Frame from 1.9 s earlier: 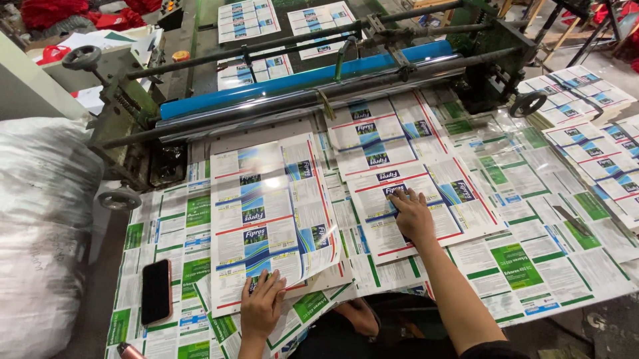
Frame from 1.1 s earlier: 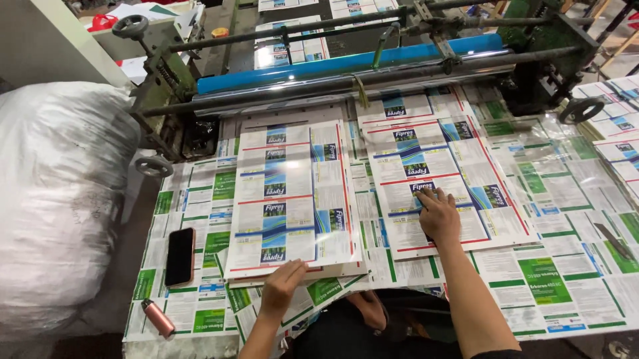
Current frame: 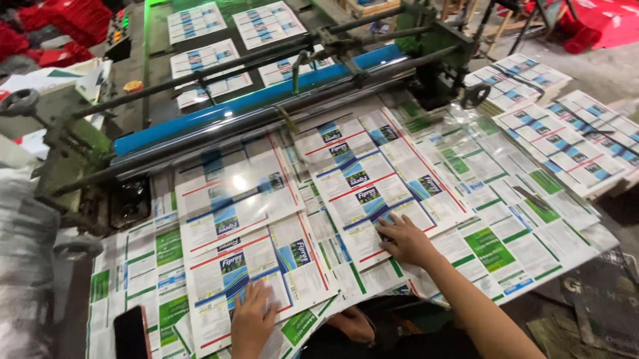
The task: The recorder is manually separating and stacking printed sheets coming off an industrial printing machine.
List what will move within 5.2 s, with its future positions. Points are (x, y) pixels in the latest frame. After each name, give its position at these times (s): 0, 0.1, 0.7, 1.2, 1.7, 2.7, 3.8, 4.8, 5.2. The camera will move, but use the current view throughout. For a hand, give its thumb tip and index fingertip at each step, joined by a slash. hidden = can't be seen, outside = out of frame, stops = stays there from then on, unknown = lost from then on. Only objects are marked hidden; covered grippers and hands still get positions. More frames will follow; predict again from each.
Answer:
printed Fipros sheet: (384, 184) (384, 184) (371, 173) (368, 185) (354, 160) (258, 17) stops
printed Fipros sheet: (260, 279) (260, 279) (243, 248) (243, 244) (239, 242) (252, 247) (248, 240) (238, 206) (230, 195)
left hand: (276, 303)/(269, 287) (280, 316)/(269, 293) (269, 307)/(268, 295) (274, 307)/(271, 296) (272, 309)/(270, 298) (274, 313)/(271, 300) (263, 312)/(267, 300) (254, 260)/(262, 249) (285, 291)/(278, 273)
right hand: (382, 240)/(378, 225) (388, 255)/(382, 231) (396, 217)/(391, 216) (398, 245)/(385, 234) (383, 220)/(370, 209) (376, 219)/(365, 206) (371, 216)/(366, 203) (373, 220)/(369, 206) (376, 228)/(372, 217)

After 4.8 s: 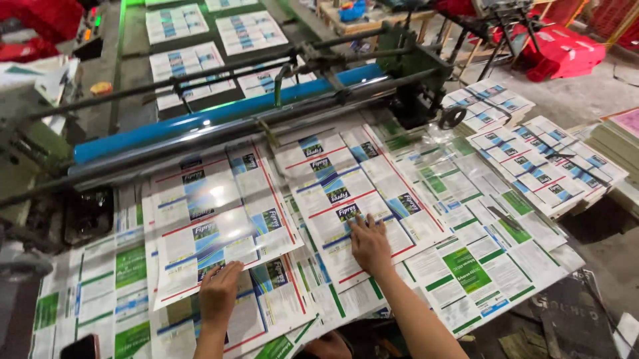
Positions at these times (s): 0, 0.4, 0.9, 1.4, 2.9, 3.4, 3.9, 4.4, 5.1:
printed Fipros sheet: (222, 219) (195, 104) (195, 104) (195, 104) (195, 104) (195, 104) (195, 104) (195, 104) hidden
printed Fipros sheet: (359, 199) (359, 199) (359, 199) (353, 196) (343, 168) (270, 85) stops
printed Fipros sheet: (255, 309) (255, 309) (255, 309) (219, 296) (226, 266) (232, 268) (209, 275) (218, 240) (221, 207)
left hand: (231, 275)/(240, 263) (263, 307)/(255, 288) (259, 335)/(251, 313) (254, 334)/(251, 317) (259, 333)/(258, 323) (257, 332)/(255, 321) (233, 308)/(234, 305) (247, 303)/(254, 290) (243, 262)/(250, 251)
right hand: (354, 234)/(350, 220) (357, 242)/(353, 231) (374, 269)/(366, 249) (377, 247)/(375, 243) (367, 222)/(353, 210) stops

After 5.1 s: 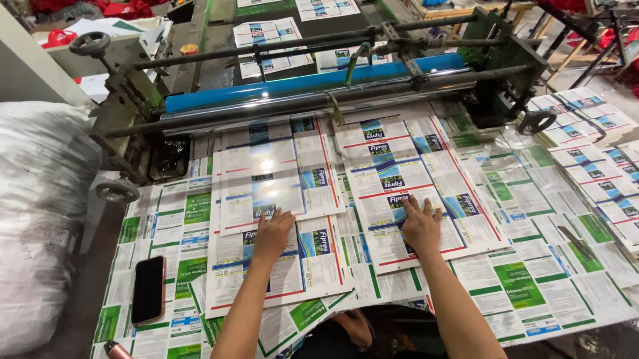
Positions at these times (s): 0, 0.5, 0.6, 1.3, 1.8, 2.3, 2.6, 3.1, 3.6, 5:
printed Fipros sheet: (278, 170) (272, 70) (272, 70) (272, 70) (272, 70) (272, 70) (272, 70) (272, 70) (272, 70) hidden
printed Fipros sheet: (419, 189) (419, 189) (419, 189) (418, 171) (409, 180) (408, 157) (403, 147) (390, 137) (390, 137) hidden
printed Fipros sheet: (280, 259) (280, 259) (280, 259) (283, 238) (281, 232) (282, 228) (282, 226) (267, 241) (250, 245) (69, 311)
left hand: (286, 226)/(294, 218) (299, 294)/(292, 268) (300, 299)/(292, 266) (291, 279)/(292, 265) (292, 281)/(291, 268) (293, 281)/(293, 268) (292, 282)/(291, 269) (283, 262)/(281, 264) (286, 284)/(295, 274) (322, 285)/(313, 252)
right hand: (411, 216)/(404, 198) (411, 264)/(409, 234) (411, 272)/(410, 238) (433, 225)/(429, 225) (417, 250)/(408, 237) (415, 219)/(403, 206) (416, 217)/(403, 199) (418, 219)/(409, 206) (417, 220)/(408, 207) unknown

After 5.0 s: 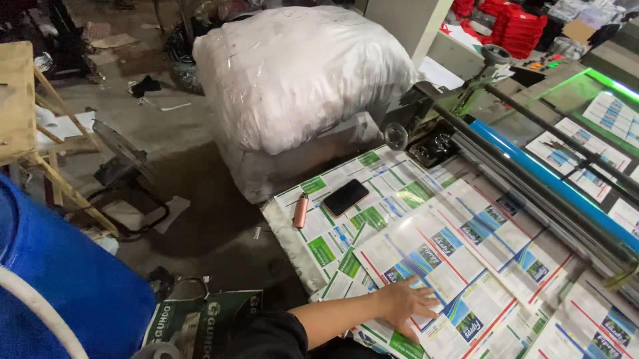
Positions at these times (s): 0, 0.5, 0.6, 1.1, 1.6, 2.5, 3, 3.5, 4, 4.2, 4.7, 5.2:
printed Fipros sheet: (594, 329) (594, 329) (594, 329) outside outside outside stops
printed Fipros sheet: (449, 289) (449, 289) (449, 289) (449, 289) (449, 289) (489, 277) (552, 298) (579, 277) (607, 265) (630, 263) stops
printed Fipros sheet: hidden hidden hidden hidden hidden hidden hidden (522, 321) (522, 321) (522, 321) (522, 321) (511, 293)
left hand: (414, 344)/(434, 316) (422, 341)/(437, 320) (424, 338)/(432, 323) (415, 340)/(416, 325) (413, 342)/(418, 324) (428, 307)/(418, 302) (426, 322)/(431, 323) (441, 299)/(446, 301) (457, 280)/(466, 282) (443, 302)/(449, 289) (395, 333)/(405, 313) (400, 313)/(404, 307)

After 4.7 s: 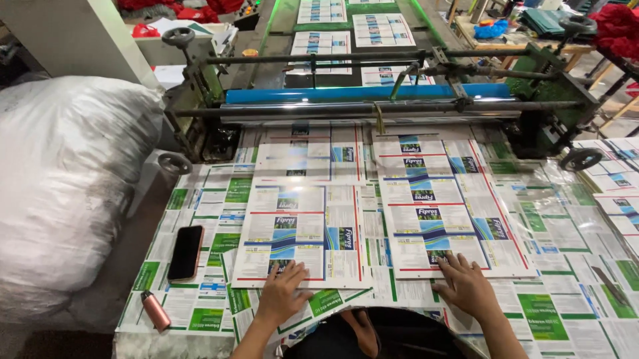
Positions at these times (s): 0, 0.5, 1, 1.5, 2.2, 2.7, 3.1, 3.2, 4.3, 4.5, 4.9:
printed Fipros sheet: (444, 204) (442, 199) (442, 195) (441, 170) (439, 134) stops
printed Fipros sheet: (303, 234) (306, 221) (312, 205) (311, 202) (315, 202) (323, 185) (316, 186) (317, 182) (318, 146) stops
printed Fipros sheet: hidden hidden hidden hidden hidden (338, 240) (338, 240) (338, 240) (338, 240) (338, 240) (321, 221)
left hand: (312, 295)/(307, 273) (304, 277)/(304, 270) (302, 276)/(300, 272) (301, 273)/(298, 269) (301, 274)/(298, 271) (298, 241)/(299, 240) (301, 259)/(308, 253) (302, 254)/(308, 249) (314, 291)/(310, 267) (311, 284)/(307, 265) (306, 275)/(308, 265)
right hand: (436, 285)/(440, 257) (455, 258)/(450, 253) (446, 269)/(434, 256) (438, 242)/(427, 226) (437, 232)/(426, 214) (436, 229)/(429, 217) (437, 229)/(430, 217) (438, 229)/(430, 216) (431, 268)/(429, 251) (431, 275)/(434, 255) (439, 259)/(437, 255)

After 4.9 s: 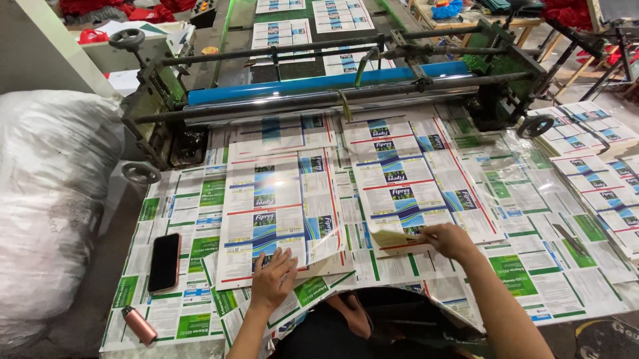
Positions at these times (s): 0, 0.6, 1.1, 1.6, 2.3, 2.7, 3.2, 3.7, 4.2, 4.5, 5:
printed Fipros sheet: (417, 182) (412, 176) (406, 155) (403, 141) (359, 57) (359, 57) (359, 57) (359, 57) (359, 57) hidden hidden
printed Fipros sheet: (282, 214) (277, 200) (281, 186) (287, 188) (298, 185) (291, 171) (284, 157) (279, 131) stops
printed Fipros sheet: hidden hidden (426, 195) (426, 195) (426, 195) (426, 195) (426, 195) (426, 195) (415, 171) (412, 160) (401, 152)
printed Fipros sheet: hidden hidden hidden hidden hidden (291, 231) (291, 231) (291, 231) (280, 212) (284, 197) (276, 192)
left hand: (295, 269)/(296, 259) (295, 269)/(291, 255) (296, 266)/(292, 260) (296, 268)/(293, 263) (290, 257)/(294, 252) (285, 245)/(293, 236) (299, 229)/(297, 224) (304, 279)/(298, 257) (294, 268)/(294, 257) (295, 267)/(294, 259) (296, 268)/(294, 265)
right hand: (424, 237)/(422, 234) (430, 240)/(420, 232) (419, 220)/(407, 209) (419, 213)/(408, 197) (416, 209)/(410, 199) (417, 210)/(411, 201) (418, 209)/(413, 200) (404, 251)/(405, 222) (417, 229)/(417, 228) (429, 235)/(419, 226) (418, 235)/(405, 217)

